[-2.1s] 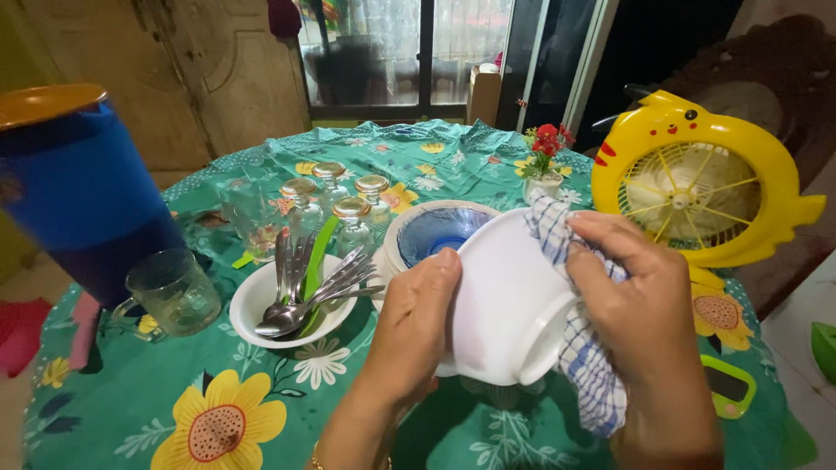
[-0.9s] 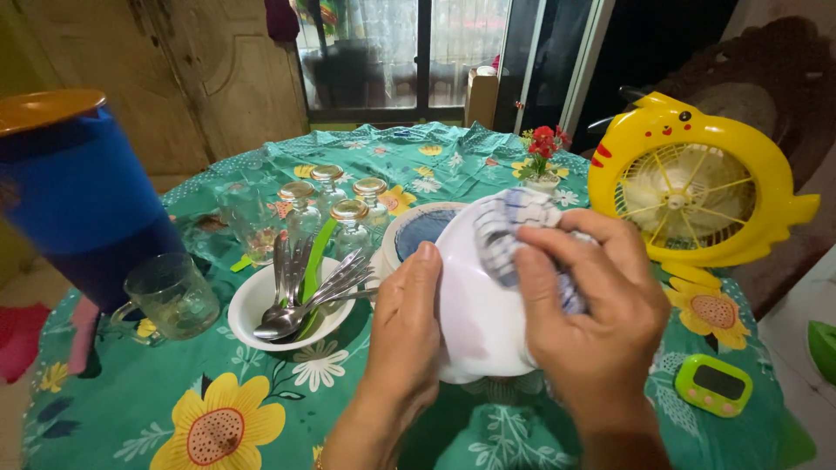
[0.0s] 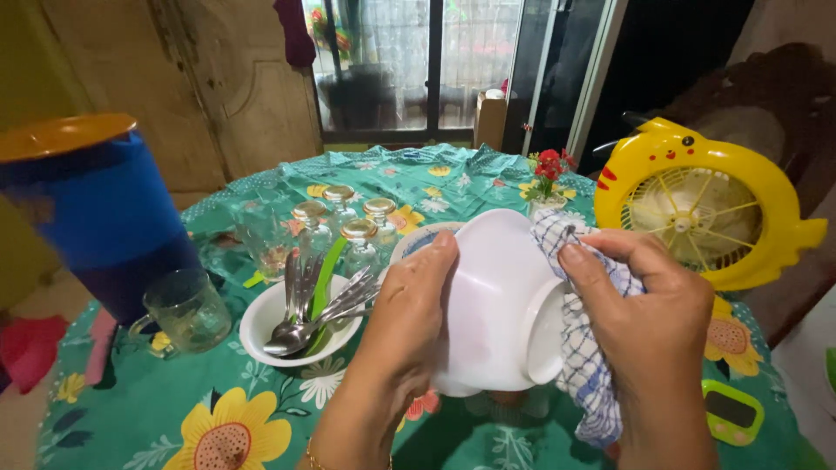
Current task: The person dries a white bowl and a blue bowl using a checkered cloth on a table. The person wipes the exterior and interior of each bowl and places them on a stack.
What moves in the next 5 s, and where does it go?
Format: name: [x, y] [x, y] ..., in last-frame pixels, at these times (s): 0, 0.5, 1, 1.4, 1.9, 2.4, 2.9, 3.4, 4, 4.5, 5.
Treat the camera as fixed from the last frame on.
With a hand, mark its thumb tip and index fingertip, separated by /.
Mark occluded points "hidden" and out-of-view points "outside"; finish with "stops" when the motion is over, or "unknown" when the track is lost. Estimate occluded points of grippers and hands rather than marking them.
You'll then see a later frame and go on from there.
white bowl: [502, 303] [499, 308] [493, 314] [502, 320] [483, 320] [514, 326] [498, 324] [490, 319] [509, 319] [445, 306] [483, 294]
checkered cloth: [583, 320] [583, 310] [562, 290] [582, 322] [525, 287] [588, 328] [546, 284] [524, 265] [580, 326] [502, 281] [569, 307]
left hand: [445, 239]/[480, 252] [436, 250]/[473, 266] [436, 261]/[473, 273] [444, 265]/[483, 276] [431, 263]/[468, 279] [464, 276]/[491, 306] [454, 272]/[491, 290] [439, 268]/[477, 270] [454, 277]/[480, 281] [392, 272]/[425, 255] [389, 267]/[418, 256]
right hand: [573, 258]/[585, 248] [563, 261]/[579, 239] [540, 286]/[555, 262] [567, 267]/[578, 251] [513, 293]/[520, 267] [582, 257]/[580, 243] [526, 286]/[530, 257] [522, 275]/[529, 254] [559, 264]/[555, 250] [471, 307]/[470, 276] [584, 248]/[588, 231]

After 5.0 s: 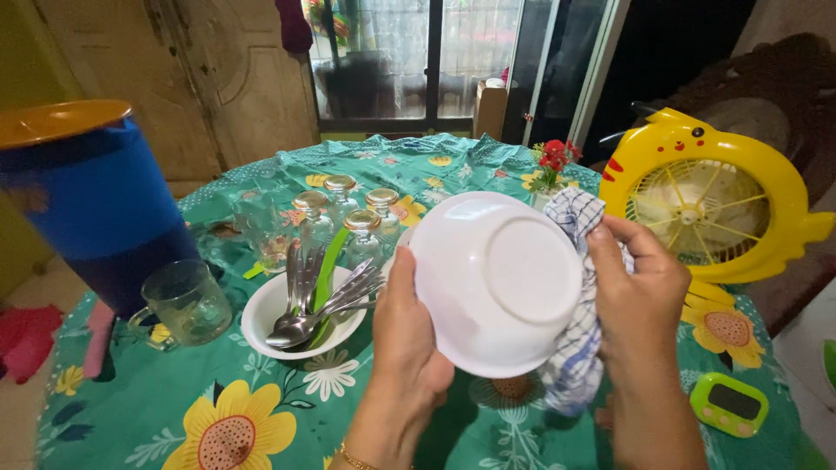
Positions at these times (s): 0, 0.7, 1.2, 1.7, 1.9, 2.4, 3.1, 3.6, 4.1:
white bowl: [494, 285] [480, 284] [508, 276] [500, 243] [487, 241] [474, 242] [496, 220] [478, 225] [486, 257]
checkered cloth: [580, 298] [569, 277] [591, 399] [597, 332] [572, 332] [455, 314] [486, 326] [483, 314] [511, 323]
left hand: [398, 258]/[427, 247] [399, 255]/[434, 248] [405, 259]/[435, 246] [492, 282]/[449, 214] [435, 257]/[437, 219] [412, 249]/[421, 223] [463, 261]/[422, 208] [455, 266]/[395, 197] [431, 252]/[436, 215]
right hand: [597, 238]/[601, 221] [584, 240]/[580, 232] [596, 266]/[555, 246] [485, 342]/[473, 305] [451, 367]/[456, 301] [465, 365]/[445, 308] [484, 333]/[475, 296] [492, 336]/[472, 292] [503, 297]/[503, 274]

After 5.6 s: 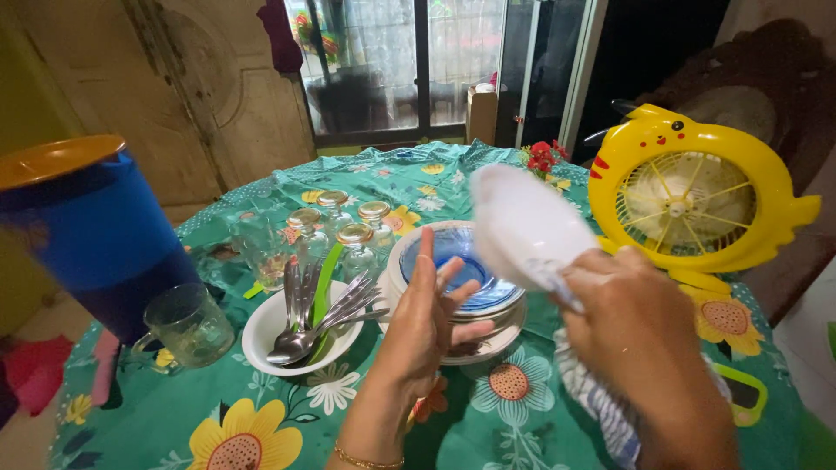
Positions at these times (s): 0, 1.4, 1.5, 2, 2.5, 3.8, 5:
white bowl: [536, 232] [570, 293] [572, 291] [581, 292] [561, 285] stops
checkered cloth: [590, 379] [598, 391] [597, 390] [595, 393] [587, 366] [594, 315] [555, 279]
blue glass bowl: [457, 268] [457, 268] [457, 268] [457, 268] [457, 268] [466, 269] [494, 300]
left hand: [420, 256]/[430, 226] [453, 302]/[466, 285] [453, 302]/[466, 284] [455, 304]/[461, 289] [441, 318]/[437, 280] [477, 307]/[468, 308] [404, 249]/[455, 267]
right hand: [570, 298]/[563, 283] [583, 323]/[589, 325] [582, 322]/[588, 324] [570, 326]/[583, 326] [545, 321]/[580, 286] [625, 237]/[643, 208] [587, 239]/[563, 218]

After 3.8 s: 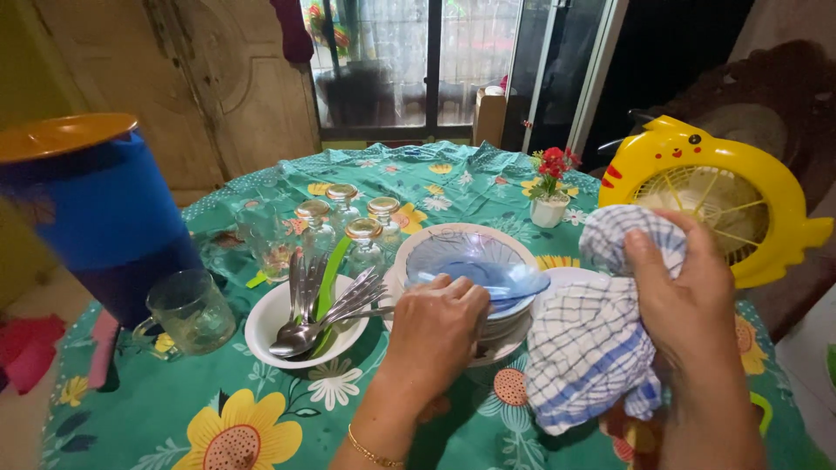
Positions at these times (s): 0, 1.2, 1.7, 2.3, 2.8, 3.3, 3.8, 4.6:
checkered cloth: [601, 320] [567, 282] [501, 267] [556, 277] [482, 269] [560, 286] [526, 270] [547, 299]
blue glass bowl: [475, 268] [502, 300] [509, 287] [491, 292] [496, 292] [510, 323] [468, 280] [511, 250]
left hand: [484, 307]/[475, 307] [415, 245]/[465, 265] [431, 256]/[465, 270] [400, 249]/[440, 256] [416, 257]/[431, 226] [451, 261]/[496, 284] [377, 258]/[416, 256] [415, 240]/[452, 217]
right hand: [637, 243]/[655, 216] [602, 243]/[577, 221] [468, 315]/[461, 272] [567, 252]/[569, 221] [456, 319]/[444, 275] [565, 252]/[570, 230] [529, 267]/[532, 241] [514, 297]/[525, 275]

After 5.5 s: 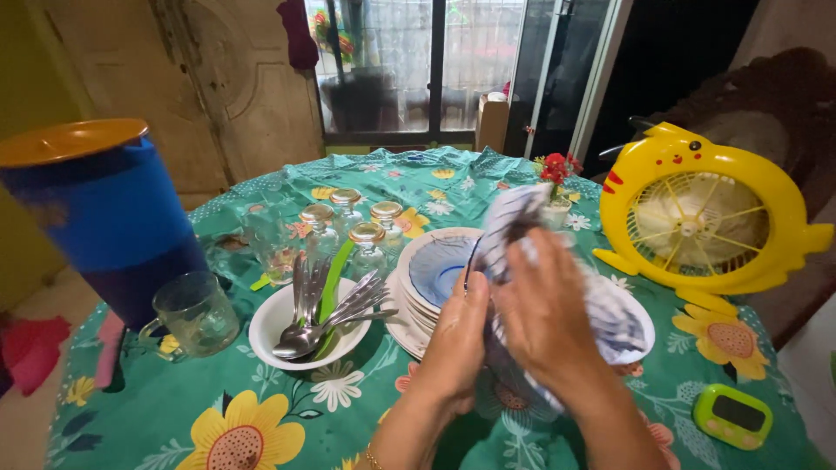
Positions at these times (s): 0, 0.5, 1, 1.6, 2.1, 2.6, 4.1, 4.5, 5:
checkered cloth: [536, 268] [520, 274] [533, 288] [552, 250] [507, 302] [561, 252] [508, 310] [541, 276] [521, 286]
blue glass bowl: [512, 313] [477, 277] [523, 291] [497, 298] [520, 280] [505, 300] [517, 280] [493, 288] [525, 286]
left hand: [476, 279]/[494, 255] [409, 259]/[430, 230] [455, 281]/[488, 264] [430, 268]/[456, 240] [426, 276]/[473, 265] [443, 271]/[470, 241] [450, 280]/[481, 263] [425, 268]/[448, 238] [460, 283]/[479, 268]
right hand: [500, 293]/[512, 247] [507, 308]/[496, 272] [480, 323]/[463, 274] [527, 300]/[524, 255] [488, 357]/[482, 350] [530, 306]/[535, 245] [508, 338]/[486, 320] [536, 311]/[526, 270] [487, 346]/[484, 329]

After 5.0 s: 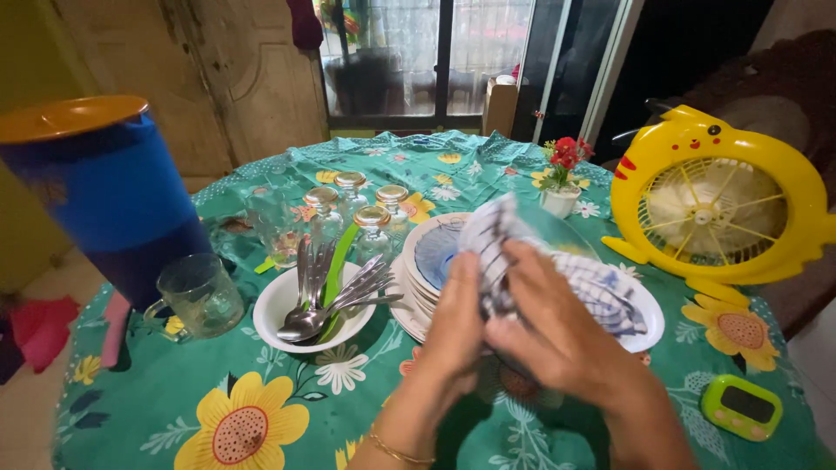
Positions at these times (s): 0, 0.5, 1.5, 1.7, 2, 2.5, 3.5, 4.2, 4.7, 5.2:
checkered cloth: [529, 268] [534, 288] [594, 235] [560, 226] [483, 257] [578, 236] [583, 269] [488, 272] [557, 245] [525, 235]
blue glass bowl: [533, 268] [491, 261] [523, 279] [508, 282] [497, 274] [529, 303] [520, 291] [477, 240] [498, 273] [511, 307]
left hand: [466, 264]/[485, 249] [387, 227]/[464, 218] [439, 237]/[488, 271] [428, 238]/[486, 273] [408, 246]/[453, 233] [464, 249]/[510, 292] [438, 244]/[476, 263] [431, 260]/[455, 250] [401, 243]/[455, 270] [450, 246]/[487, 286]
right hand: [493, 328]/[490, 311] [555, 351]/[521, 300] [584, 235]/[586, 223] [552, 268]/[543, 265] [482, 293]/[482, 255] [578, 244]/[585, 222] [594, 242]/[591, 219] [440, 331]/[426, 290] [569, 249]/[557, 233] [514, 273]/[512, 250]

